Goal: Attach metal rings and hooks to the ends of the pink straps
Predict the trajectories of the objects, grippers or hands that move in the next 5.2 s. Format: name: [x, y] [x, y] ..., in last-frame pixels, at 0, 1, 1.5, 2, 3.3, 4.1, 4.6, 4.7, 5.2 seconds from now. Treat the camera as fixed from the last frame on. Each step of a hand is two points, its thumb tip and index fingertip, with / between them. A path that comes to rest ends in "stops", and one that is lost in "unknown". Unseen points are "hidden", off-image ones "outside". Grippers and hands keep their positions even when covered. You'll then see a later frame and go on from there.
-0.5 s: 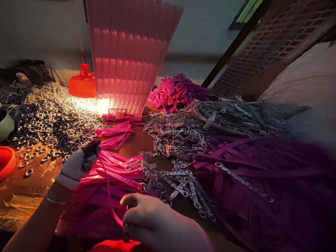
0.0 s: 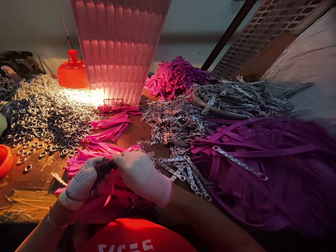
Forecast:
bunch of metal rings: [94, 189] hidden hidden [100, 169] [110, 191] [103, 166] [99, 167] [101, 167] [100, 170]
pink strap: [111, 189] [114, 190] [111, 174] hidden hidden hidden hidden hidden hidden
metal hook: hidden hidden hidden [144, 143] [126, 168] [110, 148] [104, 151] [105, 150] hidden
right hand: [120, 164]/[118, 163] [120, 171]/[118, 158] [121, 175]/[129, 169] [154, 146]/[150, 143] [127, 167]/[134, 172] [110, 144]/[117, 150] [121, 129]/[124, 129] [121, 129]/[124, 129] [113, 128]/[117, 135]

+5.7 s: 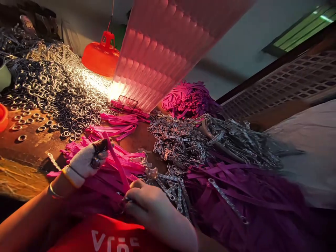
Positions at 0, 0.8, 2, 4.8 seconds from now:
bunch of metal rings: [96, 162] hidden [85, 164] [98, 157]
pink strap: [117, 162] [121, 191] [113, 160] hidden
left hand: [105, 145]/[106, 146] [125, 176]/[126, 176] [97, 151]/[107, 141] [107, 147]/[112, 143]
right hand: [124, 206]/[127, 214] [130, 171]/[126, 167] [157, 150]/[157, 152] [129, 180]/[136, 181]

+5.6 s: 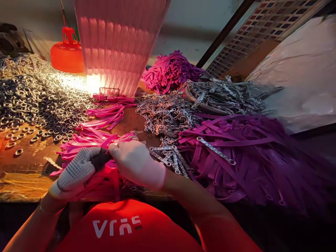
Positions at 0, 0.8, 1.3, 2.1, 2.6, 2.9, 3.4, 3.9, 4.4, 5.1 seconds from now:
bunch of metal rings: hidden hidden hidden [96, 167] [99, 175] [100, 176] [96, 167] [94, 168] [88, 160] [82, 152]
pink strap: [113, 176] [116, 180] [94, 152] hidden hidden hidden hidden hidden hidden hidden
pink strap: hidden hidden hidden hidden hidden hidden hidden hidden [94, 126] [97, 138]
metal hook: hidden hidden hidden [143, 119] [111, 156] [115, 152] [111, 148] [107, 146] hidden hidden
left hand: [109, 160]/[107, 163] [113, 162]/[117, 165] unknown
right hand: [116, 155]/[114, 153] [117, 162]/[119, 157] [140, 134]/[142, 136] [147, 122]/[145, 121] [111, 158]/[105, 153] [115, 152]/[121, 156] [112, 150]/[112, 141] [107, 150]/[113, 152] [105, 126]/[109, 126] [102, 151]/[109, 153]

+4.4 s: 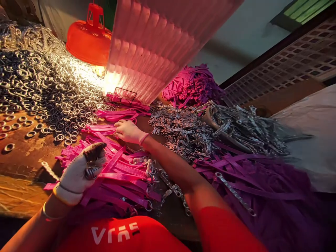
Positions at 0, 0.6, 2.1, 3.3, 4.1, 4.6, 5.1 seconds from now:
bunch of metal rings: [96, 185] [89, 170] hidden [86, 189] [107, 216] hidden hidden
pink strap: [102, 130] [111, 155] [127, 194] hidden hidden hidden hidden
metal hook: hidden hidden hidden hidden [147, 149] [126, 197] [127, 203]
right hand: [115, 133]/[119, 133] [116, 175]/[122, 177] [131, 179]/[128, 174] [161, 144]/[160, 144] [149, 144]/[150, 144] [125, 201]/[124, 193] [126, 204]/[134, 208]

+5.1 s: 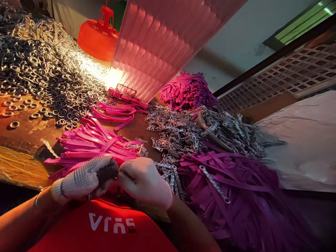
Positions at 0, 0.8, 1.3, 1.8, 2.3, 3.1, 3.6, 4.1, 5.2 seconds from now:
bunch of metal rings: hidden hidden hidden hidden [97, 178] hidden hidden hidden [107, 172]
pink strap: hidden [112, 116] [113, 115] [118, 138] [120, 156] [121, 178] [122, 169] [123, 169] hidden
metal hook: [119, 174] [145, 154] [140, 155] [130, 163] [126, 165] hidden hidden hidden hidden
right hand: [118, 172]/[124, 179] [145, 156]/[141, 152] [140, 156]/[136, 153] [129, 163]/[125, 157] [130, 166]/[123, 159] [130, 164]/[125, 160] [123, 170]/[124, 155] [127, 170]/[130, 168] [143, 143]/[137, 137]

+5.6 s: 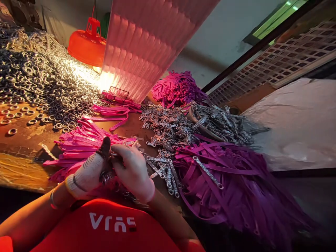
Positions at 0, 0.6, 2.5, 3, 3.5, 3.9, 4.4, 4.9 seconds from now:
bunch of metal rings: [106, 177] [107, 171] hidden [103, 162] [104, 182] hidden hidden hidden
pink strap: hidden hidden hidden [122, 146] [123, 168] [124, 172] [121, 173] [120, 158]
left hand: [118, 142]/[126, 147] [121, 152]/[119, 145] unknown
right hand: [116, 155]/[109, 148] [123, 157]/[118, 150] unknown

